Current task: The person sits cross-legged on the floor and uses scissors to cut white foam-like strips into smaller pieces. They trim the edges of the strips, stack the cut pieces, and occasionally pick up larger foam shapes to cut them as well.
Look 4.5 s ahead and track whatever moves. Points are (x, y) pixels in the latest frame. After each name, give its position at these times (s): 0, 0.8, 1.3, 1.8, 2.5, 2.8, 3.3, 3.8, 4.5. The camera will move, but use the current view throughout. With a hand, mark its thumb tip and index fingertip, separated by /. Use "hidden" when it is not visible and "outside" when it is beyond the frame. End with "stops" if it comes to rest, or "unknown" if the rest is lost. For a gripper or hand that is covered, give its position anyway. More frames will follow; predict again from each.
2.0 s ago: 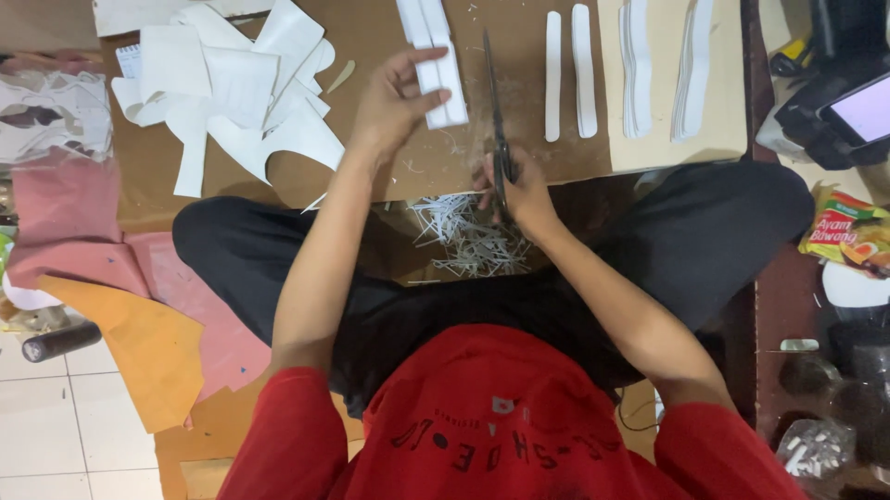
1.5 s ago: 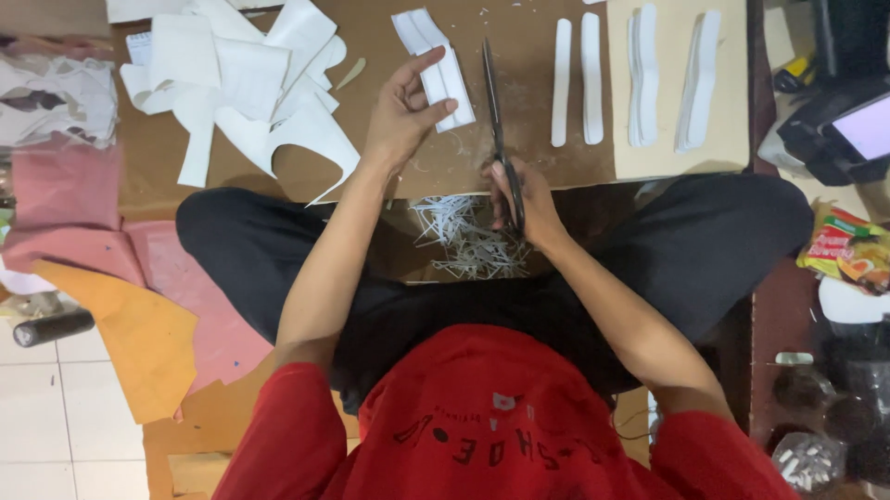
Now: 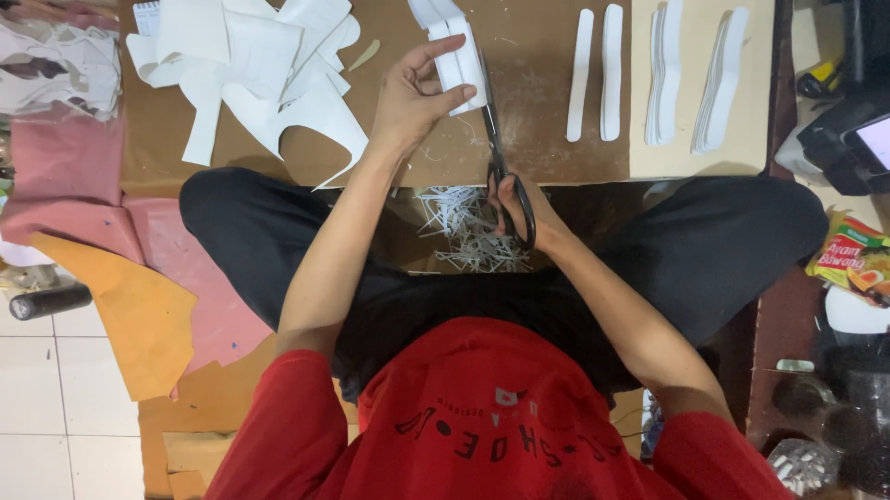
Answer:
black scissors: (498, 160) (495, 166) (500, 160) (502, 155) (507, 151) (513, 148) (512, 147) (512, 148) (507, 139)
white foam piece: (453, 53) (439, 48) (457, 59) (458, 62) (476, 75) (481, 78) (480, 79) (485, 115) (474, 113)
left hand: (467, 100)/(460, 42) (456, 87)/(441, 19) (477, 105)/(465, 33) (478, 108)/(466, 35) (488, 95)/(477, 44) (495, 99)/(484, 48) (492, 100)/(483, 45) (495, 106)/(479, 40) (477, 88)/(469, 43)
right hand: (511, 184)/(494, 201) (499, 185)/(495, 209) (508, 179)/(501, 208) (501, 174)/(505, 209) (506, 169)/(496, 190) (516, 165)/(497, 184) (509, 160)/(503, 191) (513, 165)/(496, 185) (505, 159)/(499, 185)

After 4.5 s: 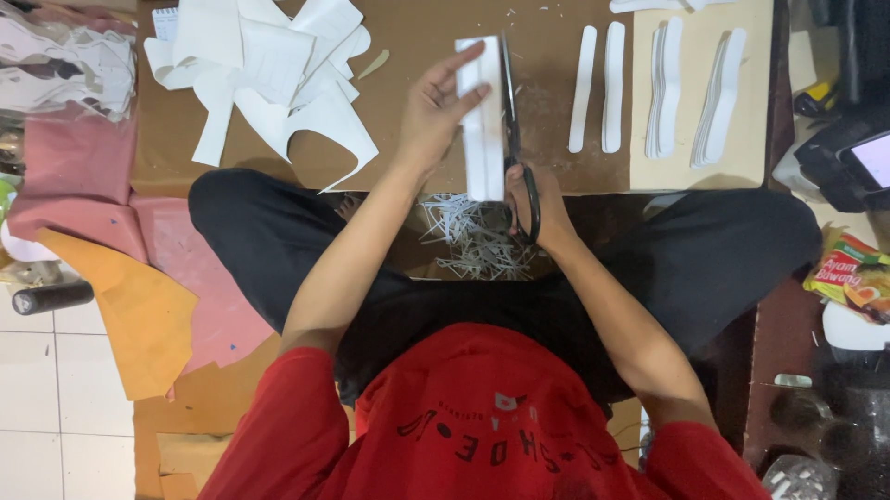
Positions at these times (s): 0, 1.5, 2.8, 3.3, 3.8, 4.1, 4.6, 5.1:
black scissors: (513, 146) (508, 154) (533, 139) (512, 153) (515, 150) (515, 149) (511, 155) (509, 158)
white foam piece: (481, 119) (450, 119) (490, 60) (475, 51) (481, 50) (486, 57) stops
left hand: (485, 95)/(478, 51) (481, 119)/(481, 116) (471, 78)/(448, 45) (494, 93)/(467, 42) (495, 100)/(476, 41) (499, 104)/(483, 43) (489, 111)/(485, 40) (486, 113)/(482, 36)
right hand: (511, 165)/(504, 191) (532, 186)/(503, 199) (578, 155)/(522, 192) (522, 180)/(499, 202) (539, 179)/(503, 199) (539, 177)/(500, 197) (529, 182)/(496, 196) (522, 183)/(504, 206)

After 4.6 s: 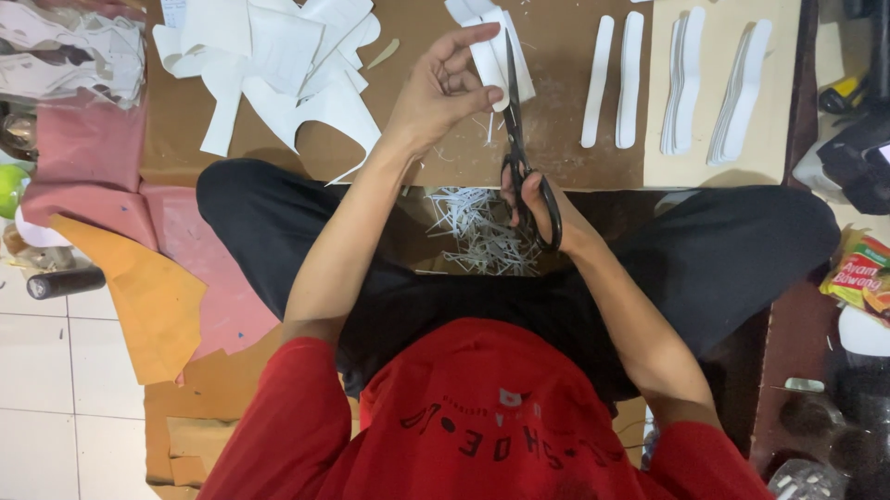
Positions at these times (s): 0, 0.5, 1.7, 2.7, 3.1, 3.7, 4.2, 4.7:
white foam piece: (496, 53) (496, 53) (499, 59) (511, 69) (516, 74) (520, 99) (516, 104) (517, 106)
left hand: (496, 104)/(494, 31) (493, 106)/(491, 26) (491, 94)/(482, 24) (503, 95)/(490, 24) (507, 102)/(495, 30) (502, 102)/(490, 40) (503, 106)/(493, 41) (500, 83)/(484, 57)
right hand: (536, 178)/(502, 191) (529, 178)/(510, 201) (517, 175)/(514, 206) (528, 172)/(504, 195) (524, 168)/(514, 193) (524, 173)/(510, 198) stops

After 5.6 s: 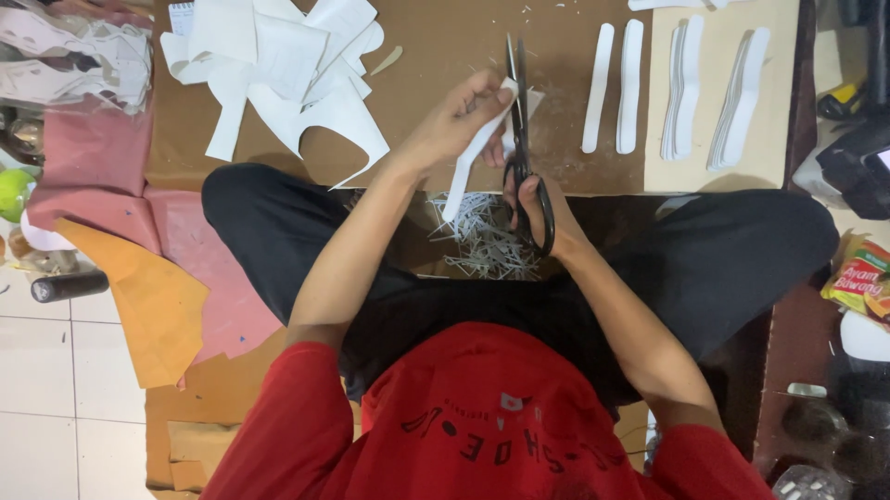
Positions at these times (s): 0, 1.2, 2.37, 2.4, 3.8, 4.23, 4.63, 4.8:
black scissors: (521, 153) (523, 152) (521, 155) (521, 155) (647, 89) (701, 103) (754, 118) (754, 118)
white foam piece: (523, 122) (611, 91) stops
narrow rounded white foam strip: (471, 149) (466, 144) (436, 139) (436, 139) (640, 114) (654, 98) (697, 90) (702, 89)
left hand: (506, 96)/(512, 102) (508, 98)/(512, 108) (493, 113)/(483, 124) (492, 113)/(481, 124) (573, 137)/(574, 126) (584, 112)/(581, 105) (627, 96)/(620, 94) (629, 93)/(619, 94)
right hand: (531, 184)/(510, 200) (537, 180)/(502, 186) (541, 190)/(523, 207) (541, 190)/(526, 209) (596, 105)/(627, 100) (652, 98)/(679, 100) (704, 112)/(726, 124) (705, 110)/(726, 126)

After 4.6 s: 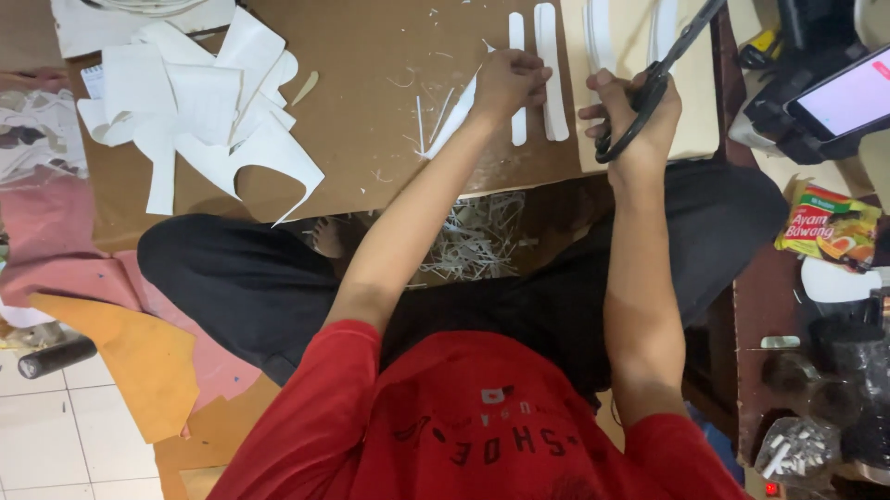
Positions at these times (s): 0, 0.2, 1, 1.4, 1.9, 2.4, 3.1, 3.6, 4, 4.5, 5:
black scissors: (656, 76) (656, 76) (624, 72) (529, 74) (555, 58) (557, 58) (580, 55) (504, 78) (472, 121) (429, 151) (433, 151)
white foam piece: (453, 119) (453, 119) (459, 83) (379, 189) (263, 243) (234, 248) (211, 216) (213, 154) (239, 79) (230, 104) (224, 109)
narrow rounded white foam strip: (551, 75) (558, 72) (496, 76) stops
left hand: (546, 71)/(541, 69) (548, 68)/(541, 69) (459, 88)/(452, 72) (462, 122)/(464, 108) (420, 121)/(419, 118) (374, 144)/(368, 137) (434, 175)/(445, 172) (416, 98)/(416, 75) (390, 77)/(368, 30) (397, 93)/(381, 44) (398, 94)/(380, 45)
right hand: (606, 79)/(632, 87) (607, 77)/(632, 89) (576, 79)/(603, 89) (484, 99)/(510, 74) (501, 91)/(526, 81) (505, 87)/(530, 77) (513, 81)/(543, 75) (440, 134)/(460, 120) (462, 125)/(456, 134) (432, 179)/(425, 181) (438, 177)/(440, 196)

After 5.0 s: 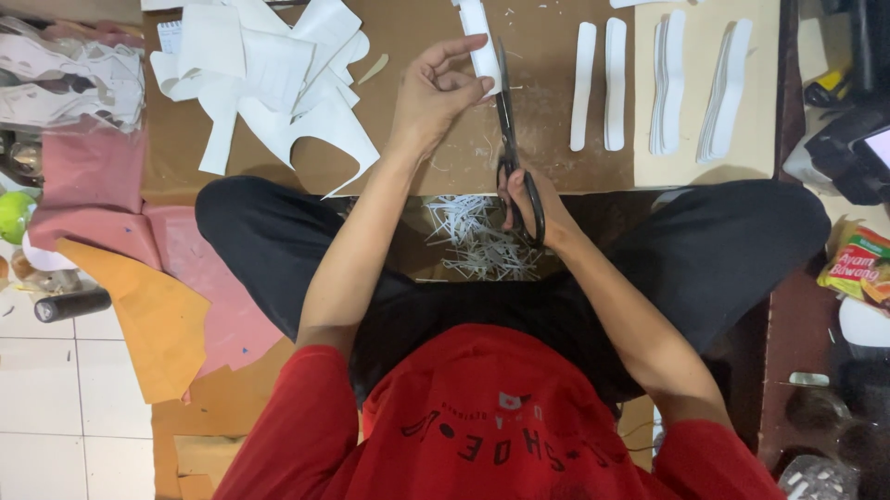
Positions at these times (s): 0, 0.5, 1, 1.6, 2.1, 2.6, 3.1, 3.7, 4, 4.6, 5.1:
black scissors: (510, 150) (511, 155) (501, 156) (509, 154) (512, 152) (513, 152) (563, 110) (510, 153) (513, 153) stops
white foam piece: (481, 42) (481, 45) (464, 53) (482, 61) (487, 72) (488, 72) (502, 75) (488, 84) (492, 85) (491, 91) (500, 117)
left hand: (487, 91)/(480, 42) (489, 94)/(480, 46) (470, 80)/(457, 28) (485, 93)/(474, 40) (492, 105)/(483, 49) (491, 105)/(483, 50) (502, 117)/(495, 61) (488, 96)/(467, 39) (493, 100)/(475, 45) (491, 103)/(473, 47) (499, 107)/(481, 47)
right hand: (517, 173)/(503, 196) (513, 174)/(511, 199) (503, 181)/(497, 201) (511, 174)/(508, 206) (513, 170)/(512, 202) (512, 167)/(514, 202) (514, 150)/(531, 139) (509, 168)/(490, 174) (515, 168)/(488, 161) (512, 176)/(506, 196) (515, 175)/(509, 201)

